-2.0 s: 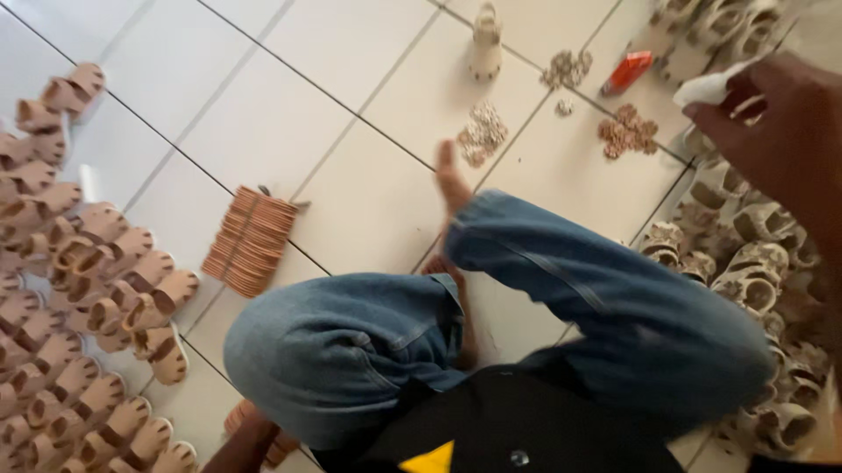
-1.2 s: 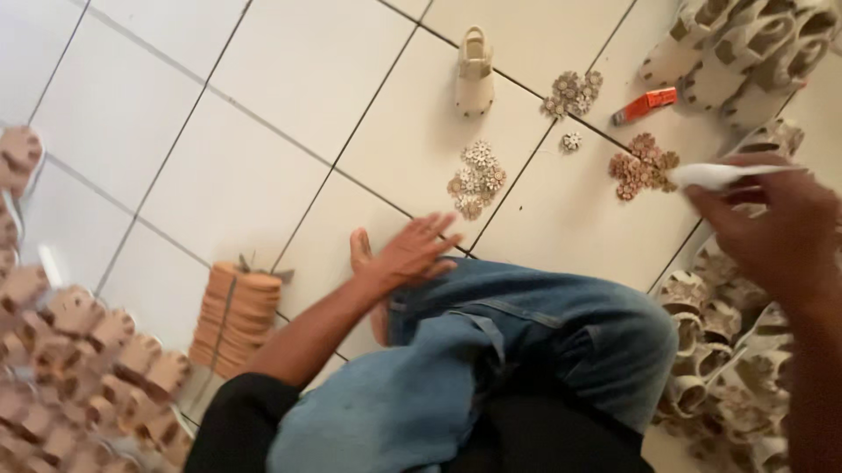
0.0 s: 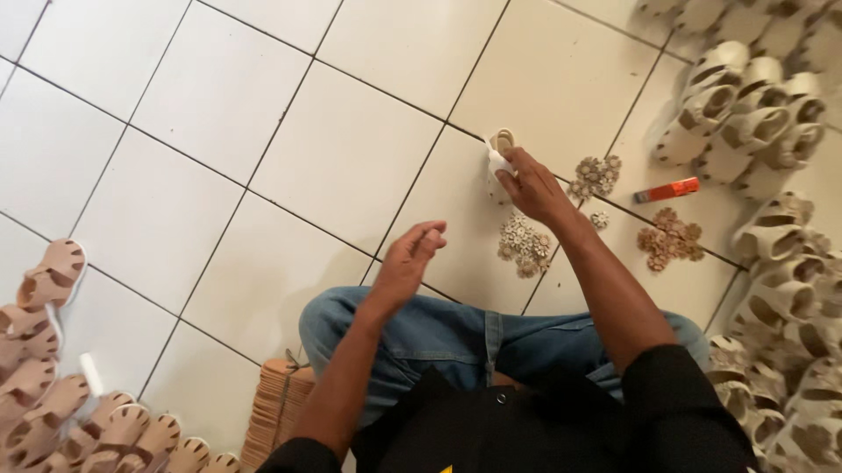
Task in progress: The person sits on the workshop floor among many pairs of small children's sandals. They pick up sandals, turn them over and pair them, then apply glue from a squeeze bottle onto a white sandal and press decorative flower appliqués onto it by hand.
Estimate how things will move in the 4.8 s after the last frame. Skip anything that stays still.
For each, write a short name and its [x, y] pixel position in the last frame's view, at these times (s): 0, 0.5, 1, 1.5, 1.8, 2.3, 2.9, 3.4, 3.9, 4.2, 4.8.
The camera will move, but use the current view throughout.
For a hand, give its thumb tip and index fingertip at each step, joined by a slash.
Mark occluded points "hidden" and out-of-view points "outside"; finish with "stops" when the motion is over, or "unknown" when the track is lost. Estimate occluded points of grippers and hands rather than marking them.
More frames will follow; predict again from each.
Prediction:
white child's sandal: [501, 160] [512, 223] [497, 212] [502, 216] [501, 218] [505, 220] [509, 220] stops
white glue squeeze bottle: [499, 163] [545, 224] [576, 309] [577, 305] [569, 303] [556, 300] [550, 296] [553, 296] stops
left hand: [435, 235]/[445, 228] [484, 215]/[514, 216] [469, 204]/[517, 205] [471, 203]/[517, 202] [470, 210]/[517, 212] [471, 212]/[515, 209] [474, 211]/[518, 211] stops
right hand: [495, 168]/[501, 154] [551, 227]/[545, 215] [599, 312]/[603, 297] [608, 319]/[618, 300] [601, 316]/[609, 299] [588, 314]/[598, 298] [580, 310]/[592, 293] [584, 311]/[596, 293] stops

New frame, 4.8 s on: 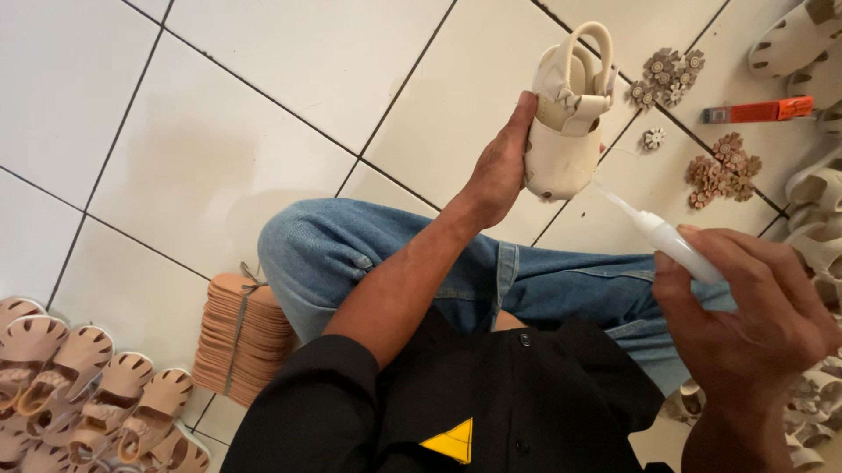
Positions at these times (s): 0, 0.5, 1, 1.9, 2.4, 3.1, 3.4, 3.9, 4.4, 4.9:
white child's sandal: [567, 118] [568, 118] [568, 118] [566, 121] [550, 121] [532, 131] [534, 135] [538, 128] [543, 114] [549, 115]
white glue squeeze bottle: [674, 244] [672, 245] [678, 245] [677, 248] [707, 210] [587, 51] [580, 48] stops
taupe flower appliqué: hidden hidden hidden hidden hidden hidden hidden [659, 81] [624, 156] [570, 193]
left hand: [525, 97]/[565, 102] [525, 99]/[569, 104] [525, 99]/[566, 102] [525, 102]/[570, 110] [510, 99]/[565, 109] [499, 102]/[559, 119] [500, 109]/[560, 126] [503, 106]/[561, 119] [506, 96]/[562, 113] [510, 99]/[569, 109]
right hand: [663, 254]/[694, 235] [666, 254]/[696, 237] [670, 251]/[696, 235] [663, 252]/[692, 235] [678, 231]/[702, 205] [560, 60]/[577, 52] [646, 66]/[669, 56] [653, 70]/[664, 66] [640, 161]/[640, 151] [580, 198]/[581, 187]

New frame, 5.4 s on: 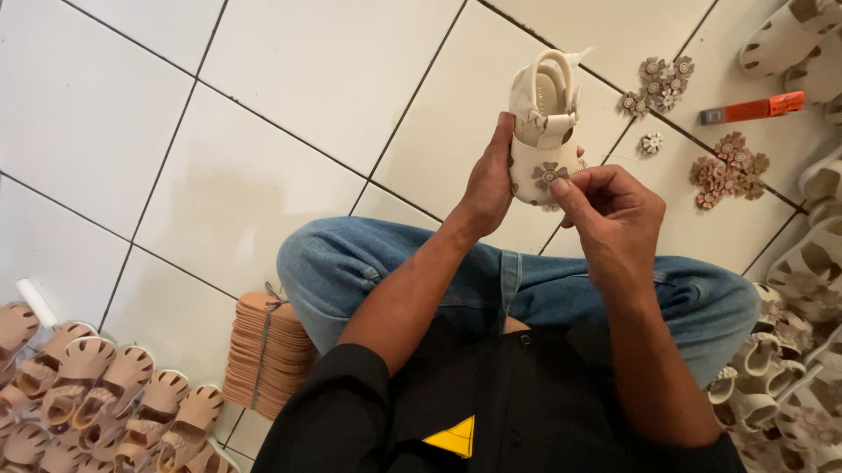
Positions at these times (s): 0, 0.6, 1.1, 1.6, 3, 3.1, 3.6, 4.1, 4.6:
white child's sandal: [543, 131] [539, 134] [550, 147] [563, 167] [568, 193] [568, 192] [562, 170] [544, 126] [514, 104]
taupe flower appliqué: [549, 175] [549, 173] [547, 186] [555, 206] [548, 225] [548, 225] [551, 205] [547, 160] [517, 138]
left hand: [502, 118]/[556, 124] [495, 120]/[552, 126] [510, 129]/[553, 135] [532, 137]/[575, 161] [551, 158]/[585, 181] [549, 157]/[585, 180] [534, 140]/[574, 160] [503, 112]/[550, 117] [473, 88]/[519, 79]
right hand: [559, 184]/[566, 185] [555, 180]/[561, 181] [584, 180]/[583, 181] [559, 218]/[567, 183] [557, 235]/[552, 234] [557, 232]/[551, 229] [558, 216]/[562, 191] [546, 198]/[569, 150] [539, 218]/[546, 178]

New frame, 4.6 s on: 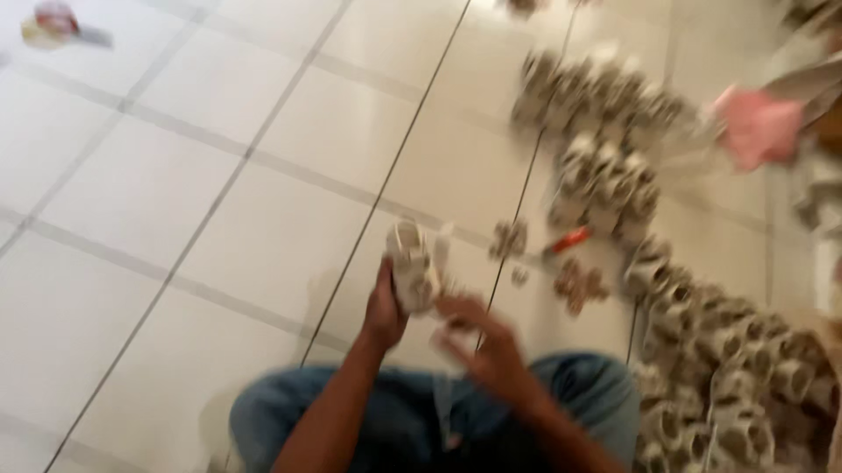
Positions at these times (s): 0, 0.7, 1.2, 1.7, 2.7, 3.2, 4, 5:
white child's sandal: [413, 268] [410, 277] [425, 279] [433, 291] [448, 299] [450, 299] stops
white glue squeeze bottle: [443, 242] [442, 247] [486, 261] [527, 291] [501, 309] stops
taupe flower appliqué: [421, 290] [417, 300] [422, 302] [426, 315] [427, 325] stops
left hand: [382, 262]/[413, 252] [382, 270]/[413, 266] [399, 261]/[435, 263] [410, 275]/[443, 268] [421, 286]/[446, 280] [424, 285]/[449, 278] [423, 286]/[451, 281] [424, 289]/[452, 288]
right hand: [440, 339]/[437, 309] [431, 249]/[448, 234] [483, 271]/[479, 267] [528, 297]/[524, 287] [517, 313]/[526, 298] stops

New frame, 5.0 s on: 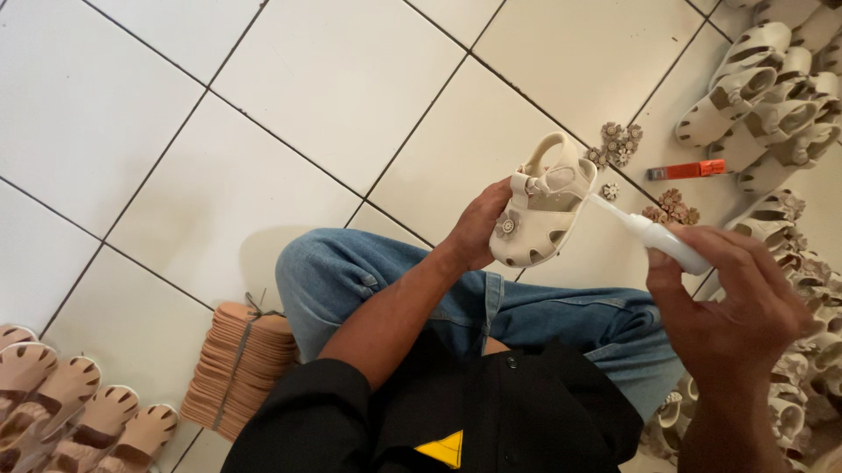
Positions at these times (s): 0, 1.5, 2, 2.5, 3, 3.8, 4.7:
white child's sandal: [541, 205] [506, 215] [494, 220] [502, 198] [529, 228] [535, 279] [534, 283]
white glue squeeze bottle: [668, 243] [613, 156] [549, 129] stops
taupe flower appliqué: [508, 225] [470, 234] [460, 239] [476, 241] [492, 243] [503, 295] [504, 301]
small pale flower appliqué: [609, 192] [609, 192] [609, 192] [619, 189] [644, 239] [586, 269] [583, 274]
left hand: [515, 177]/[547, 184] [482, 189]/[514, 189] [470, 193]/[502, 196] [474, 182]/[508, 183] [499, 210]/[535, 214] [520, 246]/[550, 248] [520, 250]/[549, 252]
right hand: [655, 246]/[683, 234] [589, 168]/[595, 161] [545, 154]/[558, 143] [618, 166]/[623, 173] [647, 244]/[637, 230] [596, 270]/[593, 268] [584, 271]/[585, 273]

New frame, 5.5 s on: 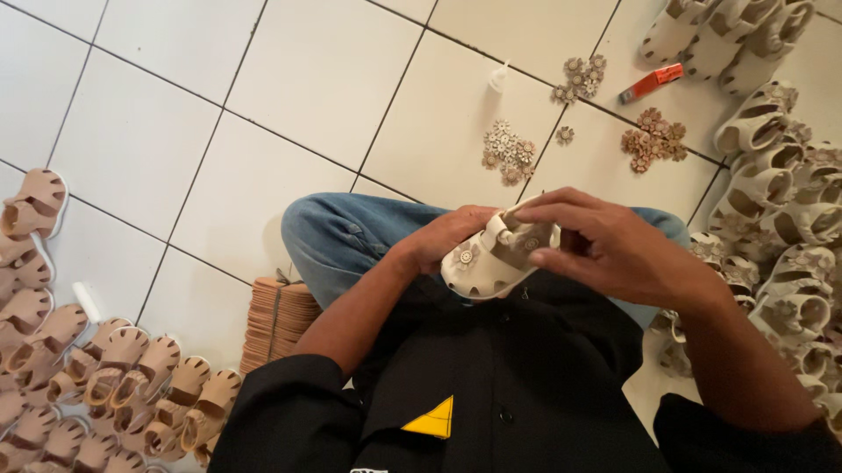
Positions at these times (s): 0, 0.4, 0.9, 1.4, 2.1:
white child's sandal: [493, 258] [484, 269] [495, 241] [476, 219] [446, 171]
taupe flower appliqué: [466, 255] [462, 265] [477, 239] [453, 222] [427, 195]
left hand: [497, 216]/[521, 225] [498, 225]/[515, 238] [515, 200]/[528, 209] [488, 179]/[497, 195] [430, 140]/[471, 155]
right hand: [541, 261]/[517, 224] [524, 273]/[526, 254] [556, 252]/[545, 241] [515, 236]/[512, 229] [534, 111]/[543, 86]

